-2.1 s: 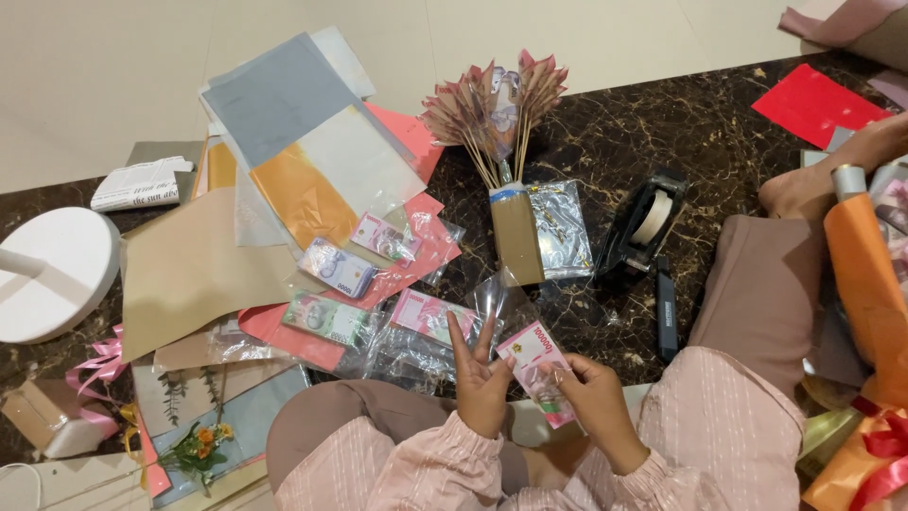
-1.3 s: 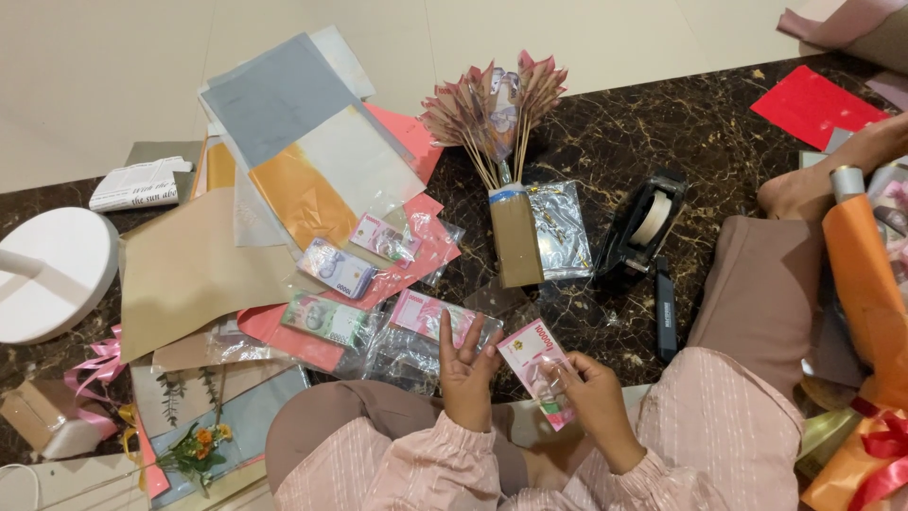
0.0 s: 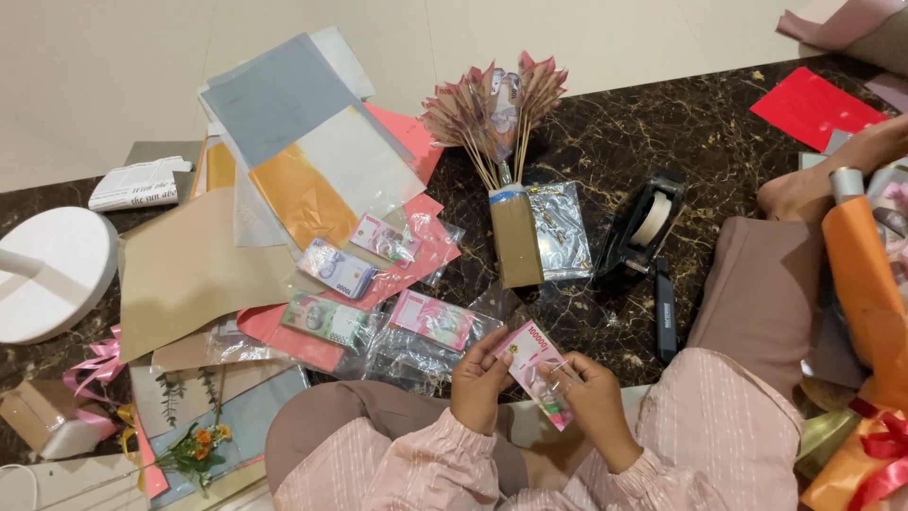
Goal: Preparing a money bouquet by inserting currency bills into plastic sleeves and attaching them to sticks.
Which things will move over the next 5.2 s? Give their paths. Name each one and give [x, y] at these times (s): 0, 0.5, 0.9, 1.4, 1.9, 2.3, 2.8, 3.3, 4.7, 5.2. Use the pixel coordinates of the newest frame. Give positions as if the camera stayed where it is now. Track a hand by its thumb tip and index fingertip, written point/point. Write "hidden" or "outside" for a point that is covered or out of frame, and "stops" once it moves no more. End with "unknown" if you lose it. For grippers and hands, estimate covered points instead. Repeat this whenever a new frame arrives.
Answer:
pink banknote in clear plastic sleeve: [538, 372] [536, 369] [537, 367] [537, 365] [535, 364] [531, 359] [526, 359] [525, 358] [523, 354] [530, 348]
left hand: [511, 355]/[503, 329] [509, 355]/[502, 330] [518, 360]/[508, 332] [517, 360]/[509, 333] [507, 353]/[498, 322] [504, 351]/[494, 321] [493, 347]/[482, 317] [491, 343]/[484, 320] [512, 356]/[510, 341] [497, 346]/[502, 340]
right hand: [542, 371]/[546, 379] [544, 369]/[543, 371] [546, 369]/[555, 380] [545, 369]/[545, 369] [547, 365]/[548, 374] [545, 369]/[545, 369] [537, 377]/[545, 379] [537, 376]/[538, 363] [539, 375]/[537, 358] [549, 370]/[550, 362]

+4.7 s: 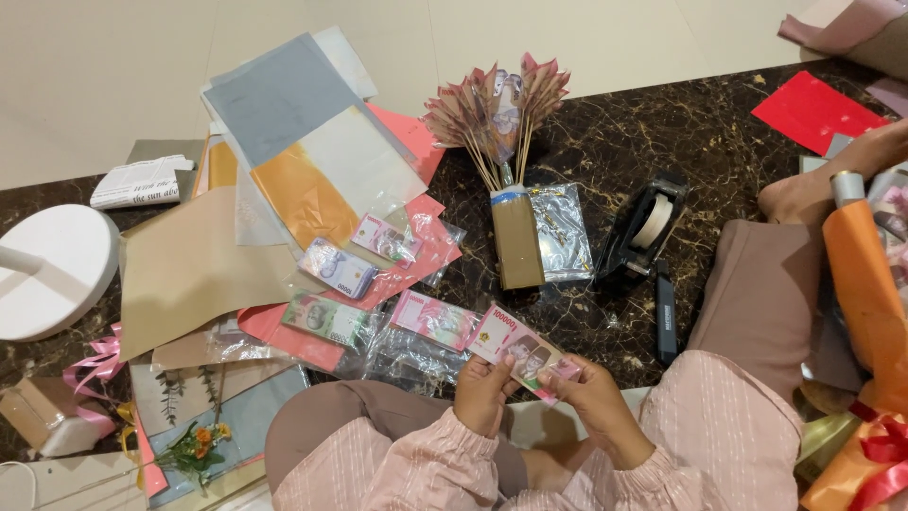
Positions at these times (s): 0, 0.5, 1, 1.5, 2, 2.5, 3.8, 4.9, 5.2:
left hand: [512, 357]/[510, 342] [498, 347]/[502, 341] [502, 349]/[507, 340] [502, 351]/[507, 344] [476, 338]/[484, 325] [502, 350]/[506, 346] [519, 362]/[513, 344] stops
right hand: [539, 376]/[538, 360] [549, 372]/[550, 363] [559, 367]/[555, 360] [553, 372]/[560, 350] [551, 372]/[555, 358] [549, 373]/[559, 352] [545, 372]/[554, 356] [544, 372]/[544, 363] [545, 372]/[547, 361]

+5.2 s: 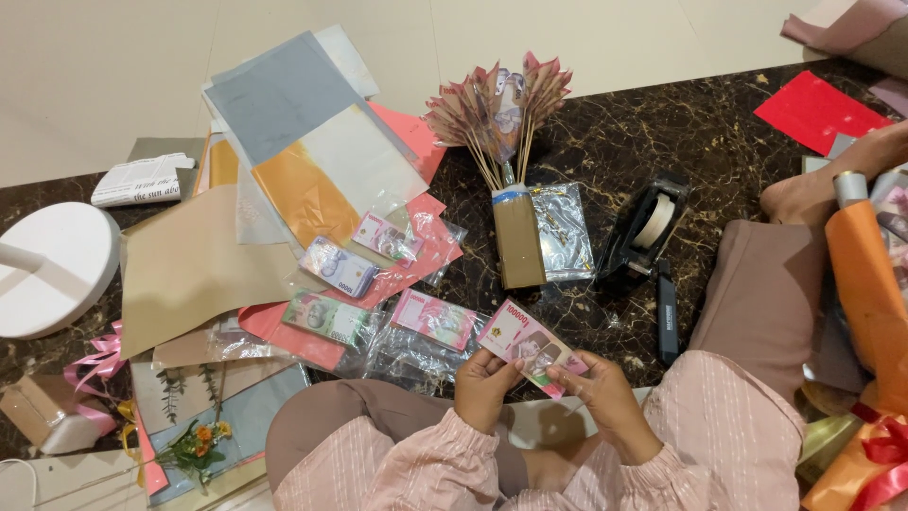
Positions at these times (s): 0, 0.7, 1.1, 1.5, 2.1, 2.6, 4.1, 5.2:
pink banknote in clear plastic sleeve: [531, 348] [529, 348] [528, 349] [522, 348] [518, 339] [522, 342] [551, 346] [556, 350]
left hand: [522, 363]/[517, 346] [506, 354]/[492, 329] [514, 357]/[522, 340] [521, 362]/[510, 330] [528, 368]/[501, 325] [530, 370]/[506, 327] [534, 372]/[526, 350] [540, 381]/[539, 341]
right hand: [546, 371]/[548, 361] [547, 373]/[552, 360] [547, 375]/[555, 354] [552, 370]/[547, 360] [564, 366]/[562, 347] [567, 367]/[563, 352] [538, 377]/[548, 351] [545, 373]/[554, 358]

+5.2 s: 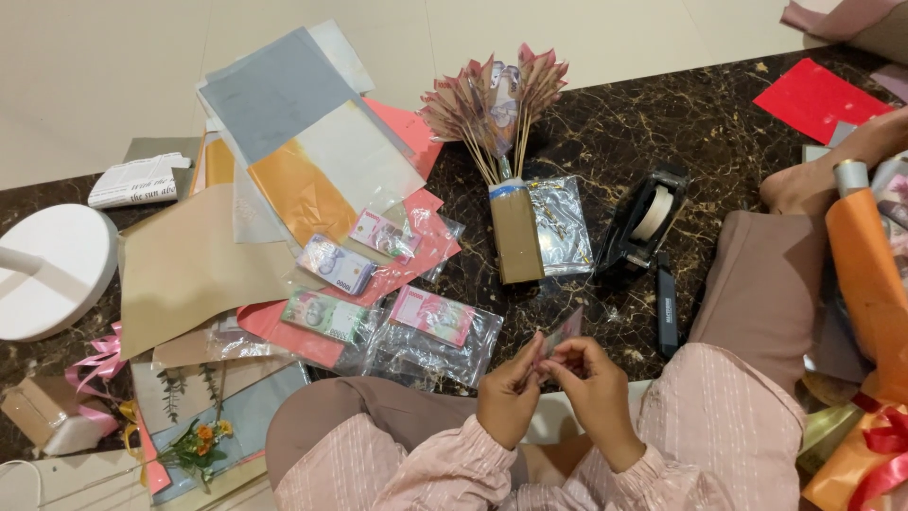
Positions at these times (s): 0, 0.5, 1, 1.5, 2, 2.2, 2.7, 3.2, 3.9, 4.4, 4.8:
pink banknote in clear plastic sleeve: [556, 345] [551, 347] [551, 352] [546, 356] [543, 363] [543, 362] [547, 364] [544, 366] [547, 373] [551, 363] [564, 344]
left hand: [540, 376]/[538, 336] [527, 374]/[526, 328] [538, 375]/[530, 331] [543, 388]/[533, 330] [545, 391]/[535, 331] [540, 392]/[536, 333] [548, 393]/[537, 333] [545, 393]/[532, 333] [546, 399]/[542, 340] [542, 391]/[537, 334] [536, 382]/[518, 324]
right hand: [546, 368]/[554, 353] [561, 356]/[558, 346] [558, 355]/[562, 345] [559, 355]/[563, 342] [559, 354]/[564, 344] [560, 353]/[561, 346] [565, 345]/[563, 349] [558, 357]/[565, 349] [554, 363]/[549, 349] [560, 358]/[549, 341] [573, 344]/[593, 318]

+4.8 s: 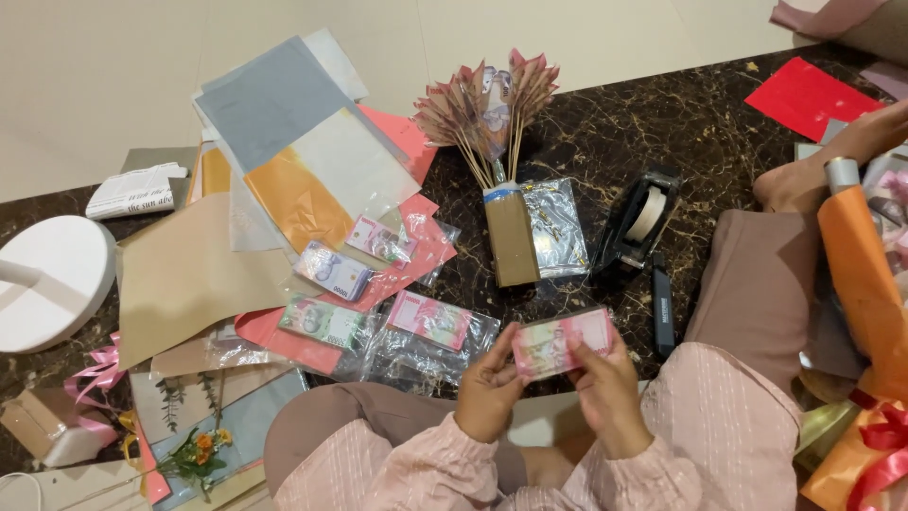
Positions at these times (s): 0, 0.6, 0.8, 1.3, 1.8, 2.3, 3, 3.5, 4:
pink banknote in clear plastic sleeve: [560, 345] [563, 381] [558, 383] [554, 369] [543, 356] [536, 351] stops
tan wrapping paper sheet: [193, 280] [193, 280] [193, 280] [193, 280] [193, 280] [193, 280] [193, 280] [194, 275] [184, 254]
left hand: [533, 384]/[514, 326] [535, 403]/[547, 358] [533, 406]/[552, 369] [513, 386]/[518, 337] [508, 380]/[497, 327] [520, 410]/[529, 381] [482, 351]/[473, 328] [276, 365]/[275, 365] [268, 285]/[301, 280]
right hand: [569, 345]/[588, 319] [552, 388]/[560, 316] [550, 398]/[543, 364] [580, 374]/[571, 342] [576, 357]/[571, 348] [569, 362]/[557, 346] [576, 353]/[564, 339] [574, 355]/[566, 341] [557, 350]/[554, 343]

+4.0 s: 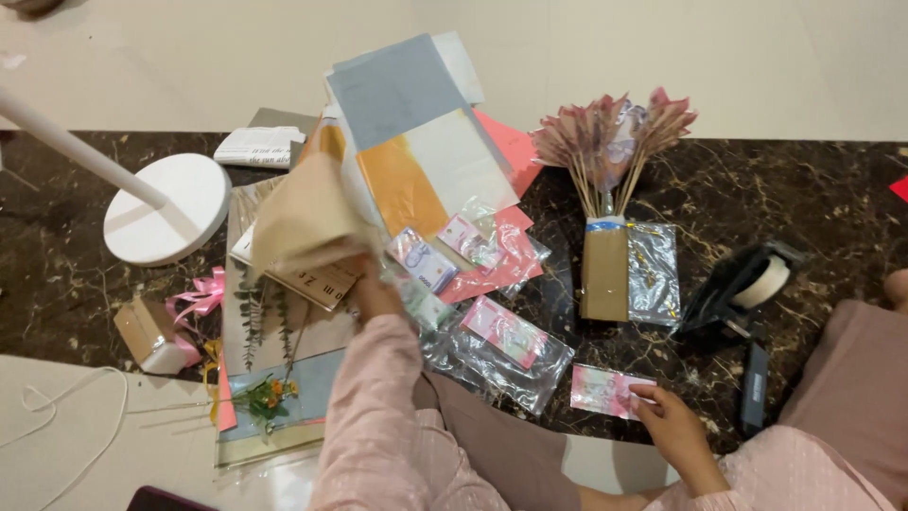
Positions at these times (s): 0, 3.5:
tan wrapping paper sheet: [305, 217] [345, 220]

